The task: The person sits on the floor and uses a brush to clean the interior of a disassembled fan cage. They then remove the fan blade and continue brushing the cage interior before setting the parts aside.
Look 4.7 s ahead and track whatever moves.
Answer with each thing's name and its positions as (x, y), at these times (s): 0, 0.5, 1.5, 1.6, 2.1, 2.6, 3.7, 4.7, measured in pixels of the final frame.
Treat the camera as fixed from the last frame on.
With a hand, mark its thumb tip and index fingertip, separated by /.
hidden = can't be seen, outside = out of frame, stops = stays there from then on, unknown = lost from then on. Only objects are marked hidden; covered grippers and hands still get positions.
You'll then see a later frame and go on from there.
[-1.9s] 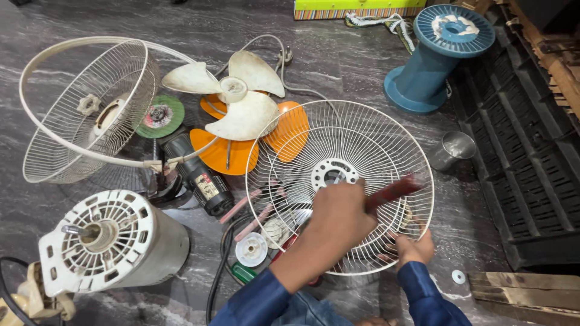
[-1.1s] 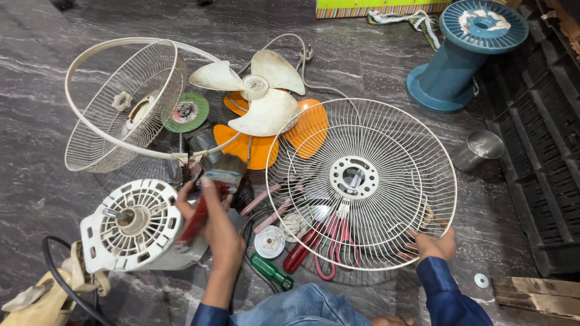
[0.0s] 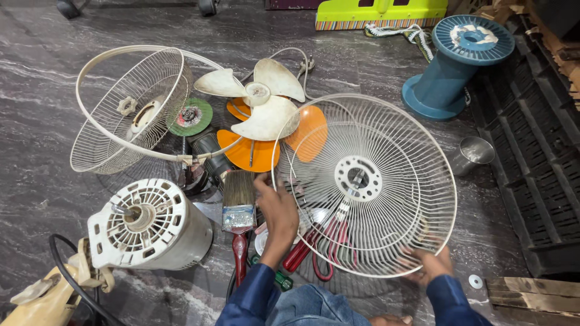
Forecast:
white wire fan guard with carry handle: (362, 185) (382, 165) (346, 195) stops
red-handled paint brush: (239, 226) (239, 226) (239, 226) (239, 226) (245, 226) (274, 145) (288, 180) (301, 211)
left hand: (280, 179)/(267, 172) (336, 185)/(343, 177) (233, 246)/(232, 206) (222, 252)/(233, 214) (230, 244)/(255, 223) (277, 150)/(278, 138) (312, 167)/(305, 162) (323, 199)/(311, 195)
right hand: (411, 251)/(427, 238) (439, 247)/(408, 244) (413, 257)/(387, 255) (412, 256)/(387, 255) (395, 229)/(444, 225) (334, 238)/(370, 202) (334, 235)/(382, 202) (335, 235)/(381, 200)

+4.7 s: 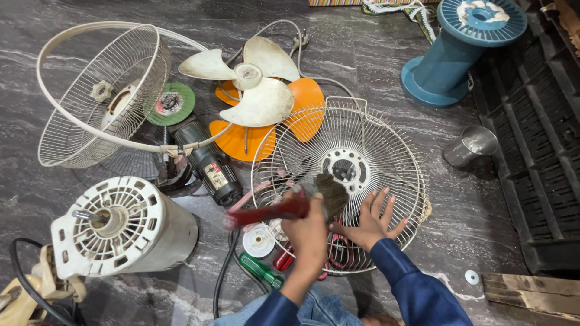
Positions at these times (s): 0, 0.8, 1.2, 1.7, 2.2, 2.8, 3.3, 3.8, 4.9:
red-handled paint brush: (292, 207) (320, 157) (360, 184) (264, 183) (354, 152) (346, 148) (414, 292) (201, 221) (354, 250)
left hand: (315, 193)/(303, 189) (333, 159)/(328, 137) (373, 173)/(370, 150) (288, 206)/(286, 189) (369, 117)/(367, 100) (383, 159)/(378, 150) (396, 305)/(417, 280) (236, 194)/(227, 176) (336, 243)/(342, 219)
right hand: (328, 228)/(376, 191) (330, 228)/(375, 192) (338, 232)/(376, 190) (346, 239)/(388, 198) (356, 233)/(423, 217) (362, 243)/(421, 220) (380, 256)/(413, 220) (390, 215)/(413, 215) (390, 224)/(420, 209)

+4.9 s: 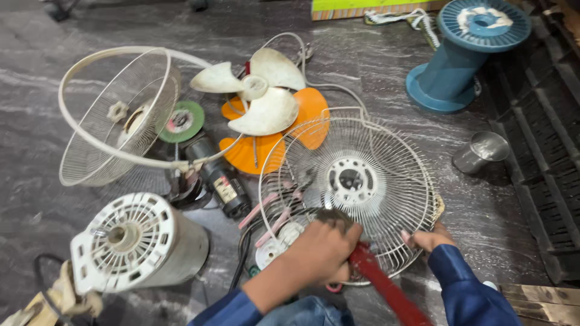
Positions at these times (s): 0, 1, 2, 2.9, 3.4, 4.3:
red-handled paint brush: (364, 261) (413, 192) (275, 171) (310, 234) (293, 220) (292, 219)
left hand: (345, 254)/(350, 229) (422, 223)/(425, 211) (305, 171)/(300, 173) (330, 234)/(328, 230) (308, 223)/(299, 194) (302, 214)/(298, 189)
right hand: (402, 233)/(433, 217) (407, 231)/(419, 208) (397, 233)/(423, 199) (398, 233)/(398, 192) (401, 232)/(400, 189) (398, 227)/(397, 188)

